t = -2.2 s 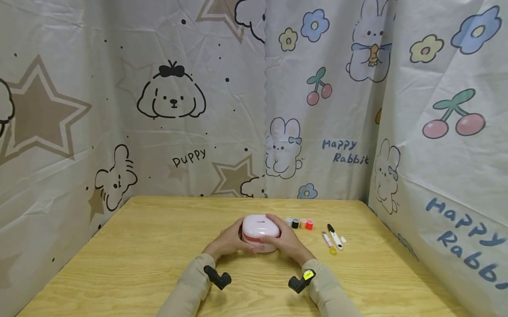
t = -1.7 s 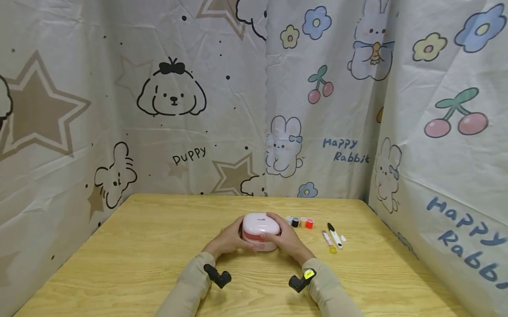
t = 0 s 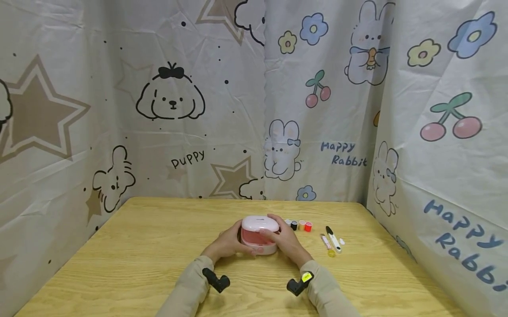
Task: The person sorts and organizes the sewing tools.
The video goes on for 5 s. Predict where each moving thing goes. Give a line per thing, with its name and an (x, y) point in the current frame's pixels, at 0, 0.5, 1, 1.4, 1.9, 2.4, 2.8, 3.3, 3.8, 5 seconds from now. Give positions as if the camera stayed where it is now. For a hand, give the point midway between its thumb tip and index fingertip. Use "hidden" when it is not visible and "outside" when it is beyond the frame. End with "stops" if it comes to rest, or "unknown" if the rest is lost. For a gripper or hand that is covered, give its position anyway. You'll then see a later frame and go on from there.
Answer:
right hand: (264, 220) (263, 219) (264, 216) (264, 215) (263, 214) (264, 211) (264, 209) (267, 205) (267, 202) (266, 199)

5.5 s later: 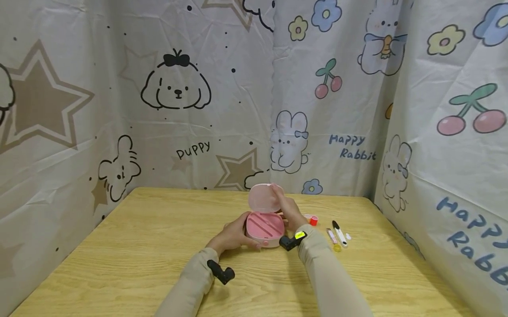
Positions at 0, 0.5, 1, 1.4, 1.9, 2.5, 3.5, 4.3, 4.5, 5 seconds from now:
right hand: (273, 192) (276, 193) (276, 193) (277, 196) (278, 198) (278, 198) (280, 196) (290, 189) (289, 184) (279, 186)

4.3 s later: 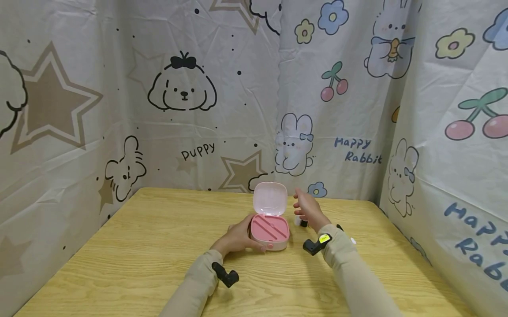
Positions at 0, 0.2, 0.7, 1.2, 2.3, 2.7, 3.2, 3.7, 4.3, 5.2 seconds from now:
right hand: (294, 192) (294, 186) (284, 189) (273, 200) (264, 219) stops

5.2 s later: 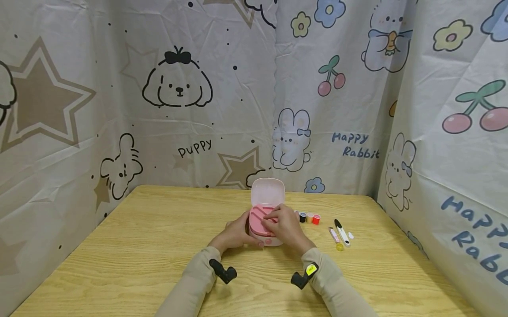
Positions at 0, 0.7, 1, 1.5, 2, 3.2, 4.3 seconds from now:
pink inner tray with dividers: (266, 219) (270, 217) (272, 217) (280, 219) (284, 220) (294, 223) (302, 226)
right hand: (262, 219) (267, 216) (269, 216) (276, 218) (280, 219) (289, 222) (298, 224)

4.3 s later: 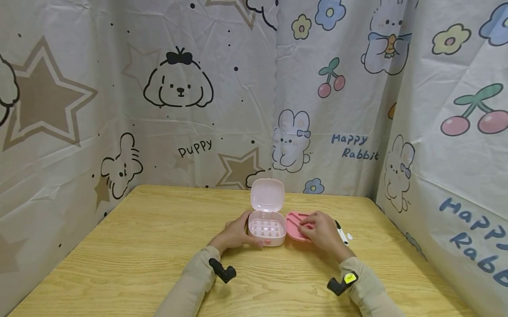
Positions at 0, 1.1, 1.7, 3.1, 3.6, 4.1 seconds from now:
pink inner tray with dividers: (302, 226) (304, 233) stops

